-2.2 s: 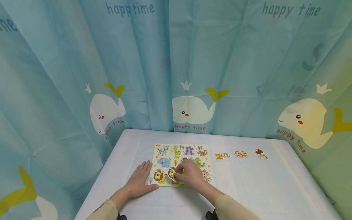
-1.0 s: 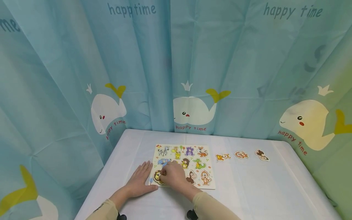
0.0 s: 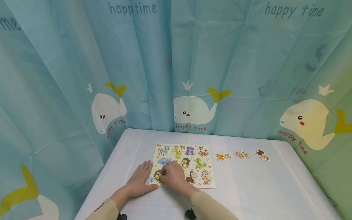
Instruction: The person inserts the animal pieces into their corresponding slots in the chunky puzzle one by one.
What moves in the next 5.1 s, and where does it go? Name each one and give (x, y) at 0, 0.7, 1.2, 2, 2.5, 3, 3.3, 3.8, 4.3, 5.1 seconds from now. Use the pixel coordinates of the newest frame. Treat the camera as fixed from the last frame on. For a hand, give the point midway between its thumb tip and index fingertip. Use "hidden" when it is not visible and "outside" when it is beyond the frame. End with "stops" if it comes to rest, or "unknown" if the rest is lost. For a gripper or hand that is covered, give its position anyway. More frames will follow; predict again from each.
right hand: (161, 177) (161, 177) (161, 177) (177, 164) (198, 158) (220, 155) (224, 157) stops

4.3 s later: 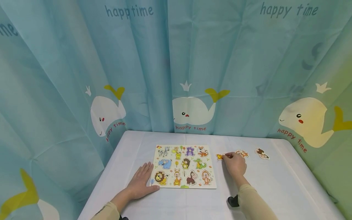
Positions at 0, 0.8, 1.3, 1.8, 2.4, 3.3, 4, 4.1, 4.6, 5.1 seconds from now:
orange llama puzzle piece: (222, 157) (222, 157) (222, 157) (222, 157) (221, 155) (207, 157) (201, 160) (200, 160) (195, 162) (191, 166)
right hand: (226, 158) (226, 158) (225, 158) (226, 157) (223, 155) (208, 156) (202, 158) (201, 159) (196, 161) (191, 164)

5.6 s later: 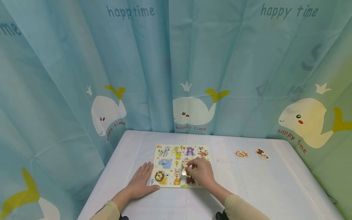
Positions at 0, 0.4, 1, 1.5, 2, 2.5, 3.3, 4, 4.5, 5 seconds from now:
orange llama puzzle piece: (185, 169) (181, 174) (180, 176) stops
right hand: (186, 168) (182, 173) (180, 177) (178, 177) (177, 177) (177, 178) (176, 178) (176, 178) (186, 169) (213, 155)

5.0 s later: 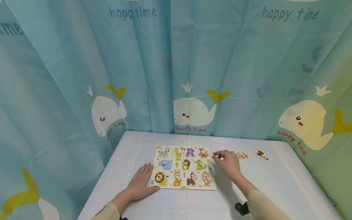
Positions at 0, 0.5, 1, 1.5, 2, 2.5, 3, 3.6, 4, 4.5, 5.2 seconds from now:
right hand: (213, 157) (227, 155) (234, 157) (247, 158) (260, 158) (267, 158) stops

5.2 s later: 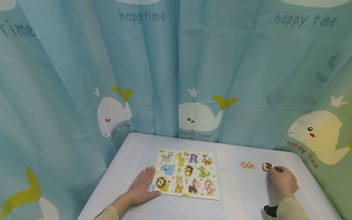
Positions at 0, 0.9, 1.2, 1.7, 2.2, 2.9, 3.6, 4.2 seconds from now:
brown ostrich puzzle piece: (269, 167) (245, 164) (234, 171) (231, 179) (232, 178) (231, 178) (232, 178) (230, 173)
right hand: (275, 171) (248, 164) (236, 171) (233, 179) (235, 180) (235, 179) (235, 179) (233, 173)

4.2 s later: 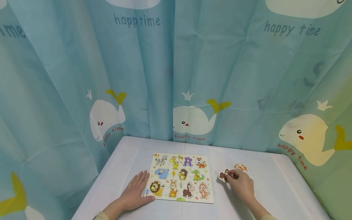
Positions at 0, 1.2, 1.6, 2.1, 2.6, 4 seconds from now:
brown ostrich puzzle piece: (224, 175) (205, 179) (199, 182) (191, 187) (188, 190) (188, 190)
right hand: (227, 175) (207, 179) (201, 181) (193, 187) (189, 189) (189, 190)

